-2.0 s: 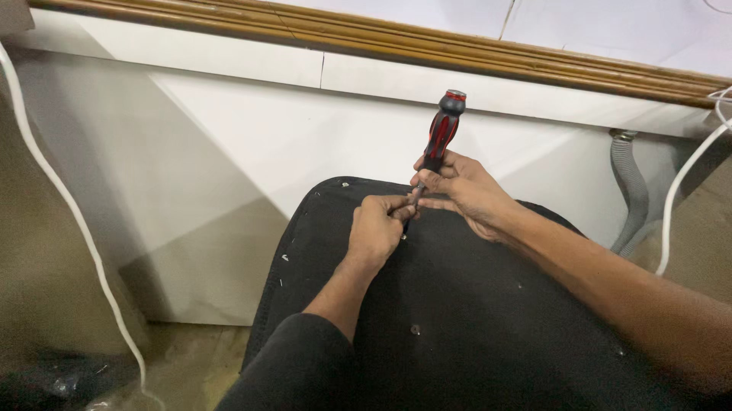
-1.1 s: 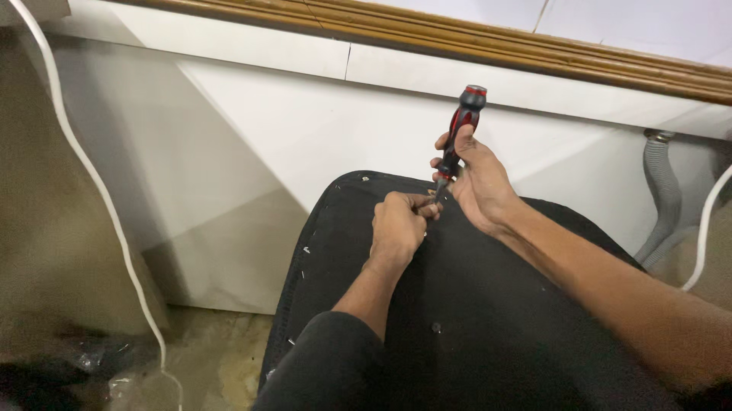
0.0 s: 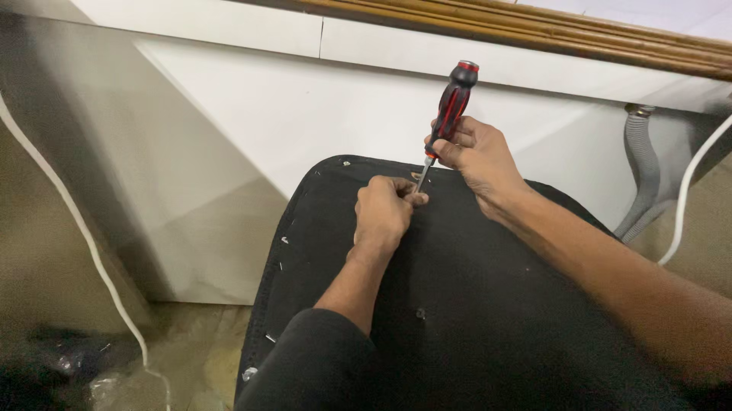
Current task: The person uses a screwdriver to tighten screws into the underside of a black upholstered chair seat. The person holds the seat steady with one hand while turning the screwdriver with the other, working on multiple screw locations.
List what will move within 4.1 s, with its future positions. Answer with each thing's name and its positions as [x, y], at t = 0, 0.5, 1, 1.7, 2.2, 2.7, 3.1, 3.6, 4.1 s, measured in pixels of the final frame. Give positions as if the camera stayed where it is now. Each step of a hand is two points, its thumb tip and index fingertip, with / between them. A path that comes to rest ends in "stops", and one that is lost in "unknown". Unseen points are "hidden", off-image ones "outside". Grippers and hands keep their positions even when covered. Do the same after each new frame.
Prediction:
red and black screwdriver: [445, 123] [448, 122] [438, 119] [448, 121] [446, 119] [465, 126] [450, 128] [457, 134] [461, 131]
left hand: [423, 197]/[416, 196] [420, 195]/[414, 193] [421, 194]/[421, 197] [417, 192]/[422, 188] [423, 196]/[415, 192] [412, 185]/[413, 183] [413, 189]/[412, 184] stops
right hand: [432, 143]/[432, 128] [436, 139]/[431, 125] [418, 143]/[420, 145] [430, 138]/[431, 137] [434, 140]/[442, 121] [446, 130]/[448, 131] [443, 140]/[444, 132] [450, 138]/[458, 124] [452, 132]/[451, 130]

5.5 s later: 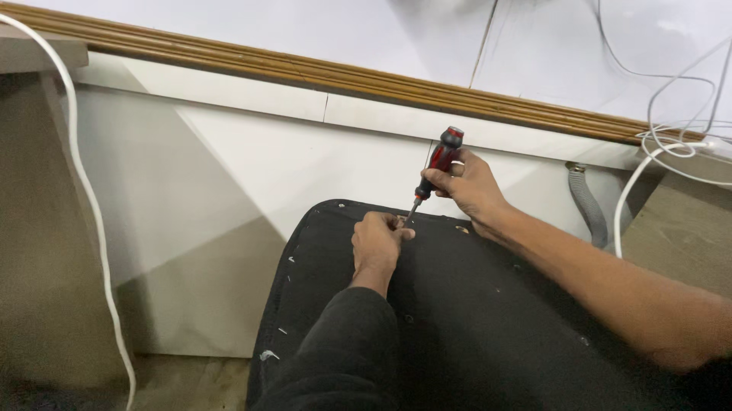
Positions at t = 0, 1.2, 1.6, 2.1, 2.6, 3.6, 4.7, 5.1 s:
red and black screwdriver: [436, 170] [425, 160] [430, 163] [426, 159] [429, 159] [427, 156] stops
right hand: [426, 171]/[436, 161] [410, 183]/[410, 178] [410, 181]/[409, 179] [416, 178]/[414, 179] [421, 178]/[413, 172] [416, 177]/[414, 170] [419, 173]/[414, 162] [415, 172]/[408, 165]

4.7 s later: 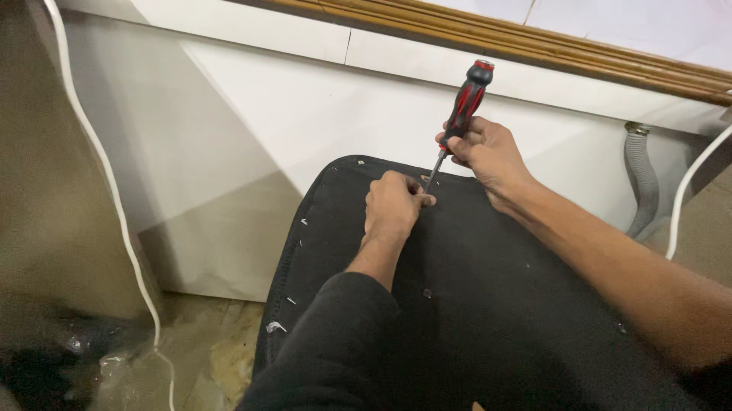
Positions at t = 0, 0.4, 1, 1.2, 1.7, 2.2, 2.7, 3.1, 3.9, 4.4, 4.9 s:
red and black screwdriver: [460, 119] [456, 113] [463, 113] [464, 114] [450, 111] [457, 110] [456, 111] [459, 110] [453, 109] [455, 108] [479, 113]
left hand: [429, 203]/[419, 201] [429, 199]/[421, 198] [428, 197]/[423, 190] [430, 199]/[419, 195] [429, 196]/[416, 191] [428, 197]/[416, 190] [429, 202]/[415, 192] [424, 196]/[417, 189] [430, 192]/[419, 189] [431, 190]/[426, 184] [435, 188]/[429, 186]
right hand: [448, 139]/[443, 126] [444, 137]/[436, 129] [451, 131]/[445, 130] [449, 136]/[445, 129] [446, 133]/[438, 126] [434, 132]/[434, 133] [443, 135]/[439, 127] [443, 137]/[442, 126] [448, 130]/[445, 118] stops

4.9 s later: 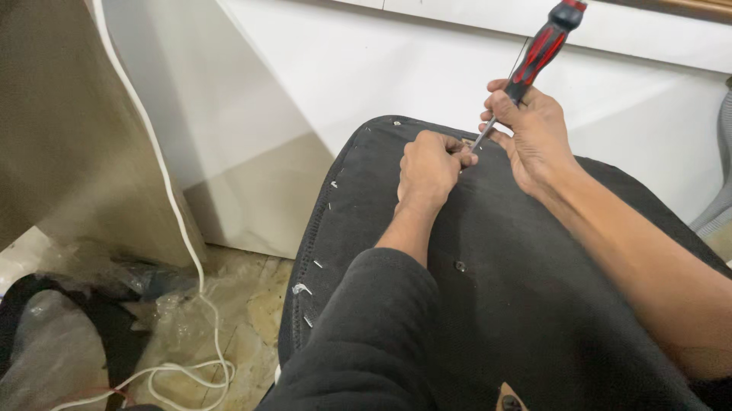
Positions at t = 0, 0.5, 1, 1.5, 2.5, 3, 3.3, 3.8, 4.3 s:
red and black screwdriver: [527, 73] [506, 70] [515, 69] [509, 68] [530, 74] [541, 78] [544, 80] [543, 70] [512, 59]
left hand: [472, 158]/[465, 157] [471, 155]/[464, 151] [470, 155]/[470, 152] [471, 151]/[470, 143] [467, 158]/[464, 154] stops
right hand: [486, 90]/[487, 87] [479, 110]/[485, 99] [483, 117]/[479, 111] [481, 124]/[479, 116] [478, 125]/[470, 131] [485, 126]/[474, 131] [485, 124]/[475, 133] [497, 112]/[499, 121] [482, 110]/[482, 106]

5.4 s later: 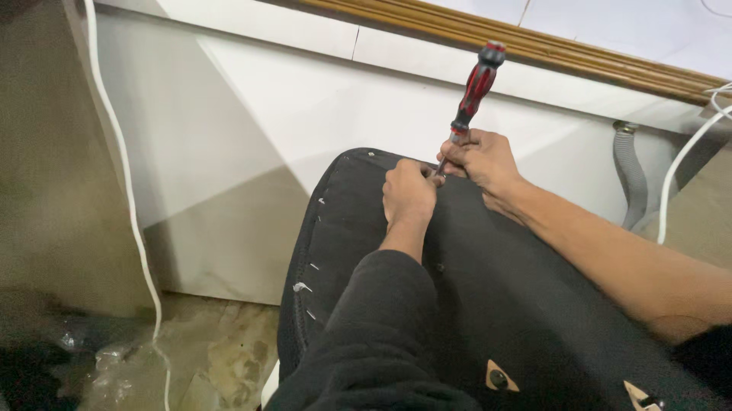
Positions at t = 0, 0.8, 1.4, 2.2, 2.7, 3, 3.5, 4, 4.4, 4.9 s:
red and black screwdriver: [469, 104] [466, 103] [465, 100] [461, 99] [459, 96] [466, 95] [471, 101] [462, 96] [457, 94] [467, 98]

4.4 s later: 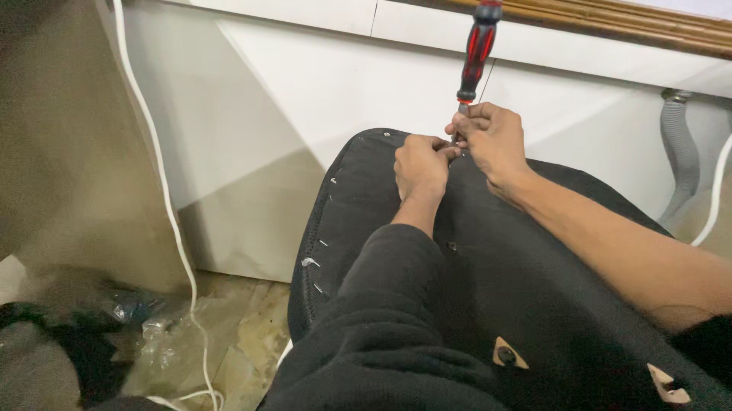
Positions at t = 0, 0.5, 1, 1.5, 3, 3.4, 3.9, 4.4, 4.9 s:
red and black screwdriver: [472, 69] [484, 73] [479, 69] [481, 71] [485, 69] [488, 72] [475, 65] [470, 61] [486, 70]
right hand: [456, 115]/[455, 117] [455, 117]/[457, 120] [452, 117]/[453, 121] [450, 115]/[449, 120] [457, 112]/[454, 115] [458, 115]/[460, 120] [460, 94]/[469, 93] [471, 84]/[458, 93] [480, 92]/[464, 93]

